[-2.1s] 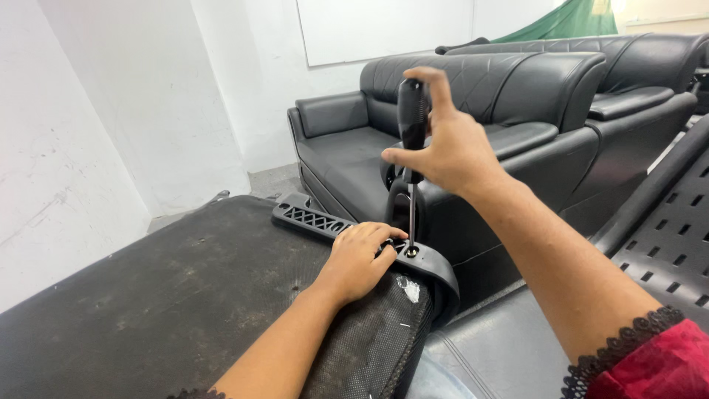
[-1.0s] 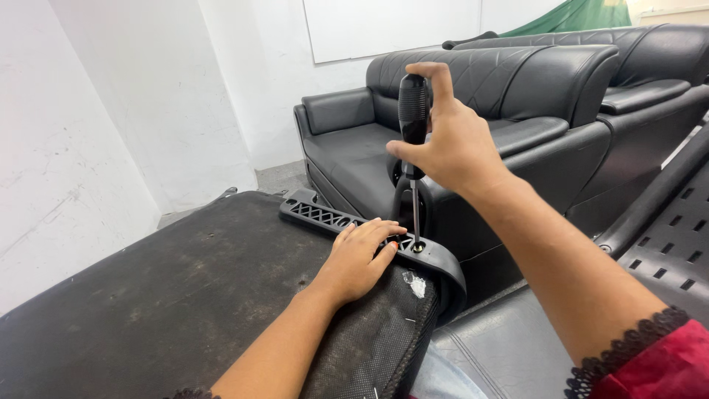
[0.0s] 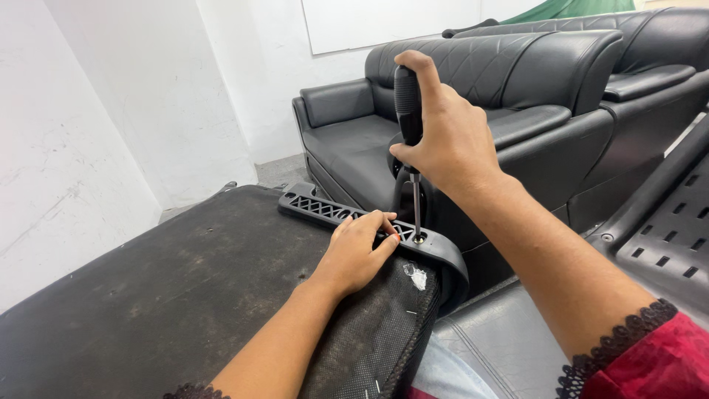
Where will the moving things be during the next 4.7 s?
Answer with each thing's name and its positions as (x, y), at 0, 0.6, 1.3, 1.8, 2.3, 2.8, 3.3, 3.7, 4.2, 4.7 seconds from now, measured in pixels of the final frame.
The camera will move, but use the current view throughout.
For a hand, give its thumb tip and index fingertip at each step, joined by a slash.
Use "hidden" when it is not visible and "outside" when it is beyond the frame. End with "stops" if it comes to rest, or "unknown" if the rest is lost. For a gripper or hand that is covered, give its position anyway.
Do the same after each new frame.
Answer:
right hand: (396, 152)/(406, 61) (389, 165)/(400, 62) (398, 156)/(427, 54) (390, 165)/(397, 55) (399, 122)/(410, 42) (402, 148)/(409, 51) (396, 156)/(418, 51) (401, 163)/(420, 57) (410, 139)/(422, 53) (403, 132)/(430, 54)

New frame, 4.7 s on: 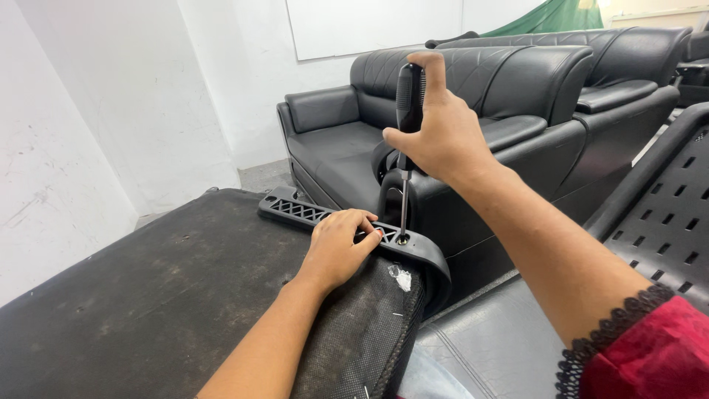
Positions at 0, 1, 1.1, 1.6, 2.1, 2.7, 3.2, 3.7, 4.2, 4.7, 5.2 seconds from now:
black-handled screwdriver: (407, 144) (402, 141) (401, 141) (416, 144) (407, 139) (402, 142) (399, 145) (403, 145) (391, 145) stops
left hand: (378, 234)/(368, 240) (377, 232)/(368, 237) (377, 232)/(368, 237) (376, 233)/(368, 240) (378, 232)/(369, 237) (380, 232)/(376, 227) (376, 235)/(394, 234) stops
right hand: (388, 133)/(414, 57) (391, 133)/(397, 49) (396, 137)/(404, 55) (396, 137)/(431, 62) (408, 91)/(408, 59) (393, 108)/(392, 62) (382, 118)/(407, 62) (385, 123)/(408, 51) (383, 156)/(374, 64) (383, 148)/(404, 61) (387, 159)/(381, 60)

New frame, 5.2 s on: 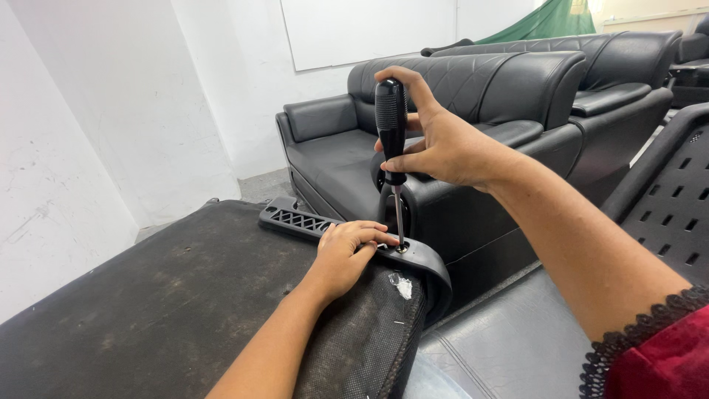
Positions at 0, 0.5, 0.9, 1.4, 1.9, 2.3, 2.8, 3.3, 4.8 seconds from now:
black-handled screwdriver: (394, 156) (403, 153) (415, 155) (412, 153) (408, 155) (409, 156) (418, 156) (409, 154) (390, 160)
right hand: (386, 170)/(379, 74) (393, 167)/(406, 71) (403, 159)/(436, 70) (426, 76)/(422, 77) (387, 87)/(395, 89) (391, 83)/(404, 109) (407, 72)/(412, 104) (418, 71)/(394, 107) (391, 77)/(376, 129)

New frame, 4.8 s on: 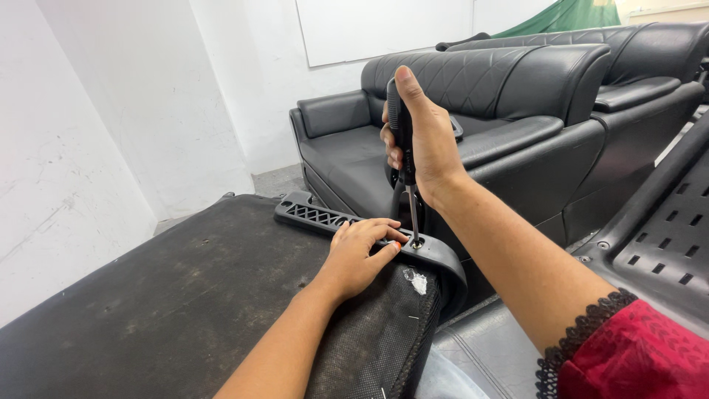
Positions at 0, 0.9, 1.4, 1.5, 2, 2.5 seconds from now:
black-handled screwdriver: (405, 157) (382, 164) (414, 145) (414, 146) (406, 148) (408, 149)
left hand: (396, 247)/(402, 244) (412, 239)/(404, 235) (413, 239)/(409, 234) (413, 240)/(408, 235) (398, 248)/(406, 244) (398, 247)/(408, 240)
right hand: (409, 72)/(392, 125) (377, 124)/(355, 151) (399, 135)/(415, 62) (393, 131)/(413, 55) (400, 168)/(394, 64) (393, 169)/(405, 63)

